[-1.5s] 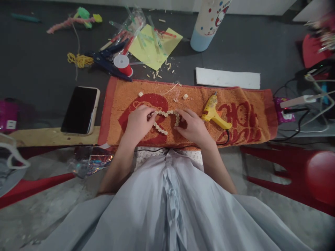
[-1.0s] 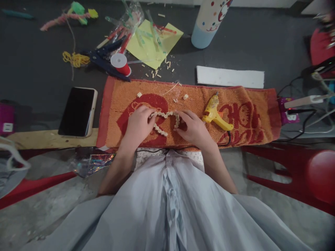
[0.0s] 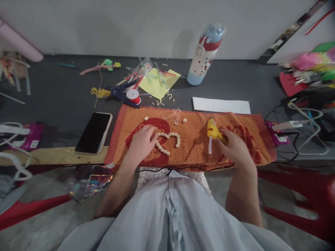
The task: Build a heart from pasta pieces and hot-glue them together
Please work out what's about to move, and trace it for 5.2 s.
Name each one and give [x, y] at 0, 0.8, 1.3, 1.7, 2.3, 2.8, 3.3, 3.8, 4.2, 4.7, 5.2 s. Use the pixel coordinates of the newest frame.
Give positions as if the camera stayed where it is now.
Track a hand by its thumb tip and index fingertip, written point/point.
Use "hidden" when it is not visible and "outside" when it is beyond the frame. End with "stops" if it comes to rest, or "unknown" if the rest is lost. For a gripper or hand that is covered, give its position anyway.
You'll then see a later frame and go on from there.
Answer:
yellow hot glue gun: [214, 131] [217, 118] [206, 120] [199, 120] [193, 120] [194, 123] [194, 130] [190, 131] [191, 131] [190, 133] [187, 137]
red thread spool with white ends: [133, 96] [133, 89] [105, 92] [81, 94] [51, 96] [51, 96] [51, 96] [51, 96] [51, 96] hidden hidden
left hand: [155, 133]/[157, 130] [135, 86]/[130, 82] unknown
right hand: [214, 139]/[215, 132] [215, 127]/[210, 128] [203, 128]/[198, 131] [197, 129]/[193, 133] [191, 128]/[189, 133] [188, 134]/[190, 136] [190, 138]/[190, 143] [188, 139]/[188, 143] [188, 139]/[188, 145] [186, 142]/[190, 151] [183, 147]/[188, 156]

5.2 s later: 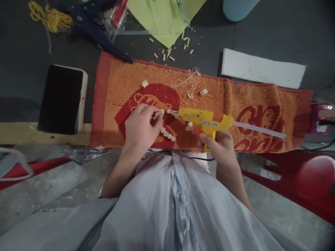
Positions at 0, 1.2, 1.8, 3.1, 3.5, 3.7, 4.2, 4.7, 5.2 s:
heart-shaped pasta outline: [167, 121] [162, 122] [161, 121] [171, 119] [173, 119] [173, 119] [175, 119] [169, 117] [169, 117]
yellow hot glue gun: [205, 121] [197, 124] [196, 123] [217, 125] [233, 111] [228, 109] [231, 111] stops
right hand: [197, 134]/[201, 146] [189, 136]/[192, 148] [187, 135]/[191, 148] [214, 139]/[210, 144] [231, 126]/[238, 113] [228, 122]/[233, 109] [183, 121]/[184, 111] [175, 115]/[173, 114] [175, 115]/[172, 113]

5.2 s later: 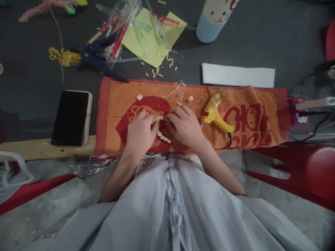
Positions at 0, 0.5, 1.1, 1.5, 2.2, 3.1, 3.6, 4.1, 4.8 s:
left hand: [157, 121]/[156, 122] [156, 121]/[154, 121] [156, 121]/[154, 121] [153, 121]/[155, 118] [152, 120]/[155, 117] [151, 128]/[157, 118] [148, 128]/[157, 118] [148, 126]/[154, 117] [151, 125]/[156, 116]

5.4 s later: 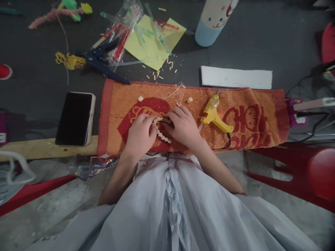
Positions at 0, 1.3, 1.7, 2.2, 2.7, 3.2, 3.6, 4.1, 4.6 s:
heart-shaped pasta outline: [161, 123] [163, 124] [164, 124] [168, 125] [168, 125] [168, 126] [162, 125] [163, 126] [165, 127]
left hand: [152, 125]/[156, 117] [153, 126]/[157, 118] [151, 124]/[155, 118] [141, 126]/[149, 124] [146, 129]/[151, 120] [151, 126]/[154, 118] [153, 125]/[155, 120] [156, 123]/[157, 121] [160, 126]/[159, 123]
right hand: [164, 122]/[164, 119] [171, 122]/[168, 120] [173, 123]/[170, 115] [185, 132]/[188, 122] [182, 133]/[182, 120] [178, 134]/[181, 117] [167, 123]/[167, 119] [168, 123]/[167, 120] [171, 128]/[168, 121]

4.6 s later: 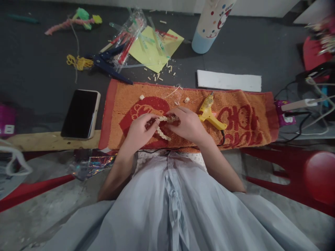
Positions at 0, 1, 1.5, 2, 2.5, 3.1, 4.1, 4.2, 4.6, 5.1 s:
heart-shaped pasta outline: [164, 123] [170, 124] [171, 122] [171, 121] [171, 120] [170, 118] [166, 103] [164, 102] [151, 91] [124, 78]
left hand: [159, 121]/[159, 119] [161, 121]/[160, 119] [171, 118]/[170, 111] [173, 118]/[175, 116] [174, 117]/[175, 116] [175, 116]/[174, 111] [173, 98]/[171, 93] [170, 97]/[169, 91] [153, 86]/[153, 79] [126, 72]/[122, 64]
right hand: [169, 124]/[166, 117] [184, 121]/[174, 116] [183, 119]/[173, 110] [186, 112]/[178, 102] [185, 113]/[178, 104] [188, 116]/[179, 107] [174, 86]/[160, 103] [176, 87]/[161, 108] [189, 118]/[190, 130] [256, 98]/[252, 106]

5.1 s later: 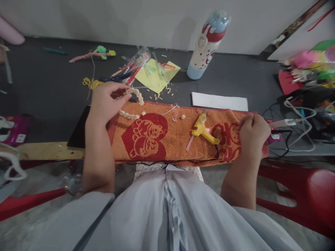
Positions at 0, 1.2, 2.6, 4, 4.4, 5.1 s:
heart-shaped pasta outline: [131, 99] [166, 125] stops
left hand: [134, 95]/[130, 89] [164, 125]/[166, 114] [156, 114]/[154, 119] [155, 116]/[155, 118] [155, 116]/[155, 119] [156, 117]/[153, 121]
right hand: [243, 118]/[240, 124] [171, 125]/[170, 126] [178, 126]/[179, 121] [177, 124]/[177, 120] [177, 125]/[176, 123] [176, 126]/[177, 127]

